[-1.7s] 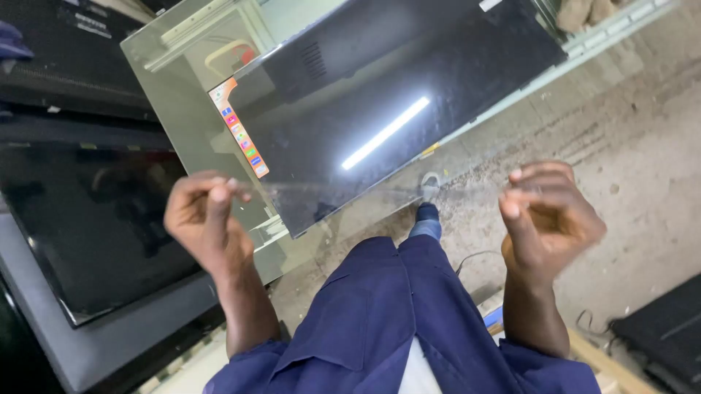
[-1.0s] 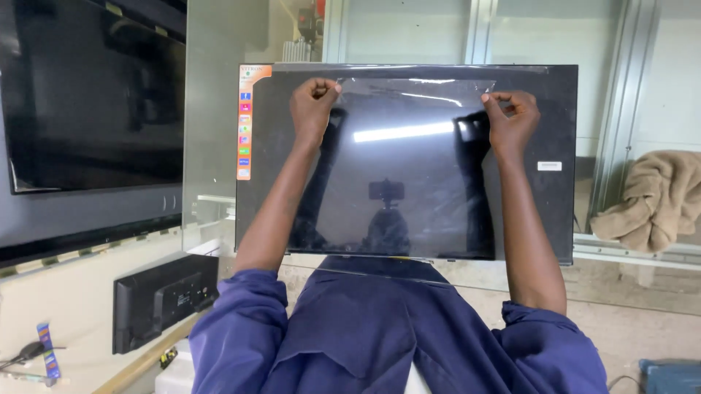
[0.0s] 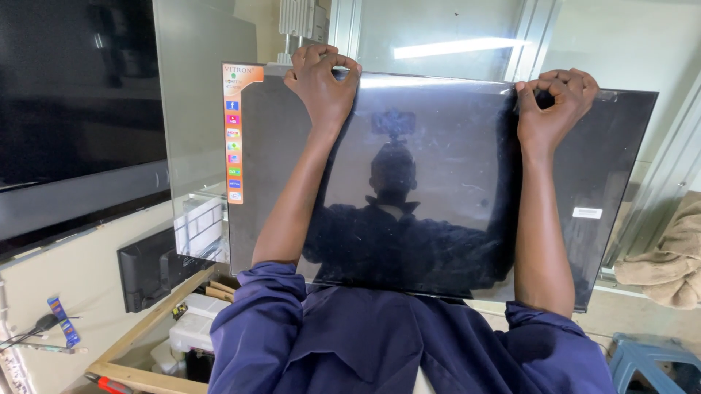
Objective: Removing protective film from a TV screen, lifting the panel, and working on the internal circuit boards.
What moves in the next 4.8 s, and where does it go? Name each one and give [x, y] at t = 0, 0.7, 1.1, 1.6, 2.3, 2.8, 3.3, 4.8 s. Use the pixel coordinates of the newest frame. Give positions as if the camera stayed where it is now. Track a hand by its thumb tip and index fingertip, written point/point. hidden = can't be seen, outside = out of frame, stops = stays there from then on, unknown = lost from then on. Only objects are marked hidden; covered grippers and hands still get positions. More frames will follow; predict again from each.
left hand: [355, 66]/[353, 72] [353, 61]/[355, 67] [355, 63]/[355, 68] [355, 63]/[357, 68] [345, 61]/[352, 66] [348, 66]/[354, 66] [343, 69]/[356, 67] [393, 67]/[383, 65]
right hand: [519, 74]/[526, 90] [519, 72]/[526, 86] [518, 73]/[527, 87] [524, 72]/[533, 87] [427, 131]/[442, 87] [477, 121]/[504, 94] [360, 106]/[390, 81] [510, 75]/[514, 79]

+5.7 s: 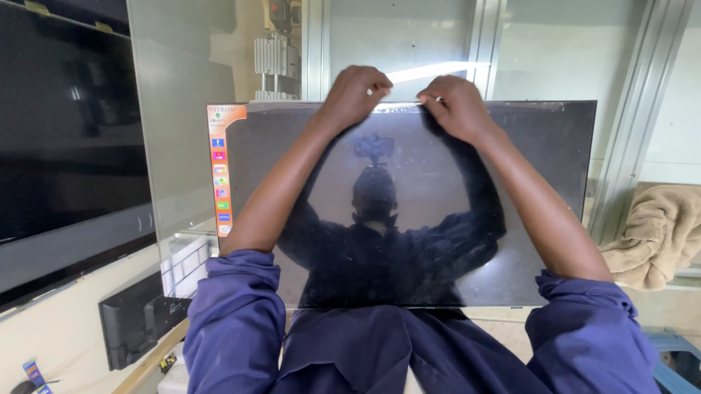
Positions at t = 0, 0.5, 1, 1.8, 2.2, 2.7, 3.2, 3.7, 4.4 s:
black TV screen panel with orange sticker: [399, 208] [395, 213] [392, 211] [394, 209] [392, 210] [393, 231] stops
strip of clear tape: [403, 107] [406, 111] [406, 113] [404, 116] [405, 123] [386, 155] hidden hidden hidden
left hand: [392, 89]/[394, 88] [370, 102]/[360, 120] [348, 100]/[339, 120] [372, 104]/[372, 106] [330, 111]/[330, 115] [304, 192]/[310, 186] outside outside outside
right hand: [417, 95]/[417, 100] [436, 103]/[430, 106] [464, 102]/[459, 111] [433, 106]/[434, 110] [480, 107]/[480, 114] [530, 326]/[537, 317] outside outside outside

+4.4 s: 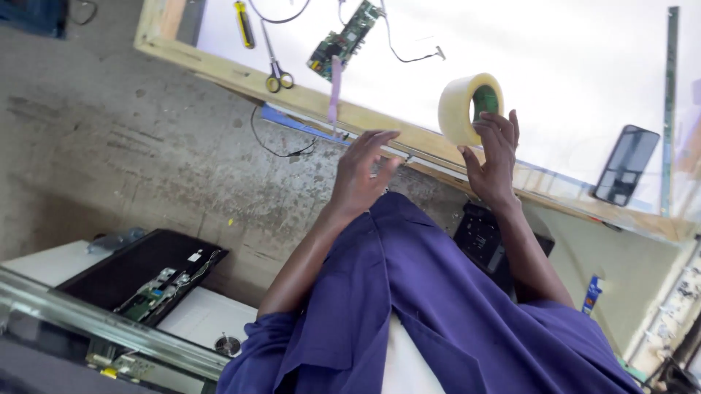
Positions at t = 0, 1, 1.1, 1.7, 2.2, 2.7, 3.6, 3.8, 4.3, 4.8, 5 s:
roll of clear tape: [471, 109] [392, 194] [429, 212] [489, 138] [518, 102] [482, 122] hidden hidden hidden hidden hidden
strip of clear tape: hidden [306, 287] [308, 337] outside outside outside outside outside outside stops
left hand: [397, 156]/[399, 133] [228, 322]/[236, 313] outside/[222, 380] outside outside outside outside outside outside outside outside
right hand: [457, 145]/[471, 131] [405, 255]/[422, 214] [435, 285]/[448, 239] unknown

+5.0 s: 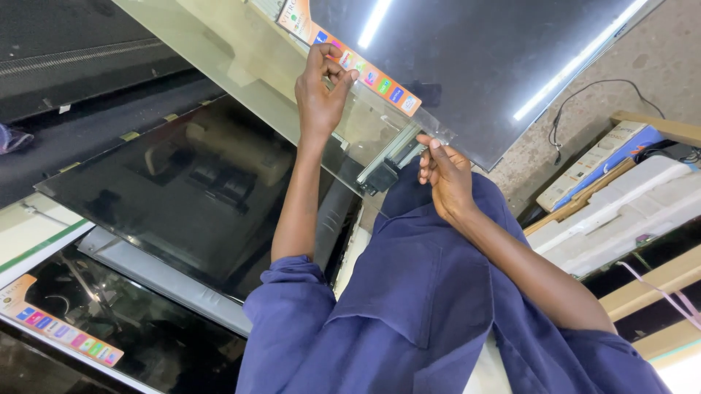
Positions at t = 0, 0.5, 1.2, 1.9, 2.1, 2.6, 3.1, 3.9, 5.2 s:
black TV screen panel with orange sticker: [476, 55] [476, 55] [476, 55] [476, 55] [476, 55] [491, 22] [489, 29] [499, 18] [522, 55]
left hand: [357, 69]/[340, 58] [357, 69]/[338, 63] [358, 70]/[336, 64] [340, 82]/[331, 74] [358, 98]/[372, 92] [352, 99]/[372, 97] [362, 97]/[376, 100] [362, 80]/[370, 76] [430, 127]/[427, 125]
right hand: [433, 140]/[417, 138] [433, 139]/[416, 137] [433, 138]/[416, 138] [433, 143]/[423, 133] [431, 153]/[421, 142] [349, 112]/[334, 77] [420, 168]/[419, 117] [490, 157]/[439, 132] [483, 158]/[438, 135]

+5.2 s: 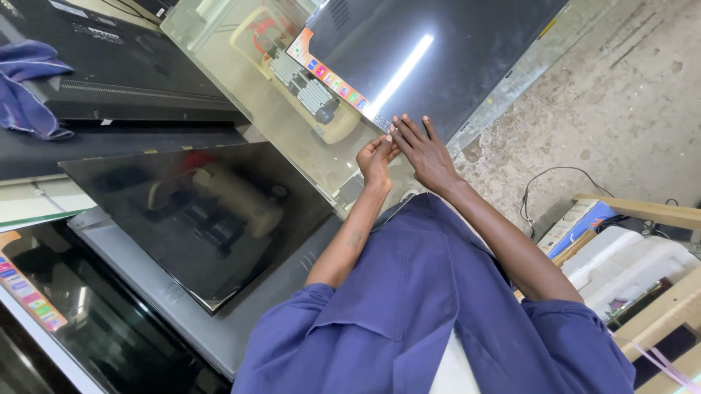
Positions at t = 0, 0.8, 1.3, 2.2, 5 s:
black TV screen panel with orange sticker: [427, 49] [407, 49] [479, 31] outside outside
left hand: [390, 136]/[388, 138] [372, 119]/[380, 126] [454, 181]/[444, 169] outside outside
right hand: [428, 158]/[391, 130] [480, 231]/[478, 208] outside outside unknown

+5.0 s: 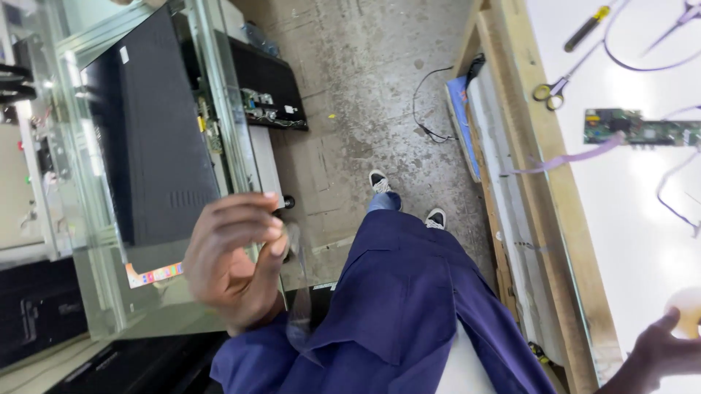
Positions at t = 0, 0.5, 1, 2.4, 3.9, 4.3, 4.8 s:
strip of clear tape: [300, 290] [182, 84] [152, 75] [125, 33] [126, 33] [130, 34] [141, 40]
left hand: [275, 235]/[275, 234] [160, 70]/[161, 73] [94, 72]/[93, 75] [114, 51]/[110, 47] [116, 44]/[110, 46] [121, 46]/[111, 48] [108, 53]/[98, 38]

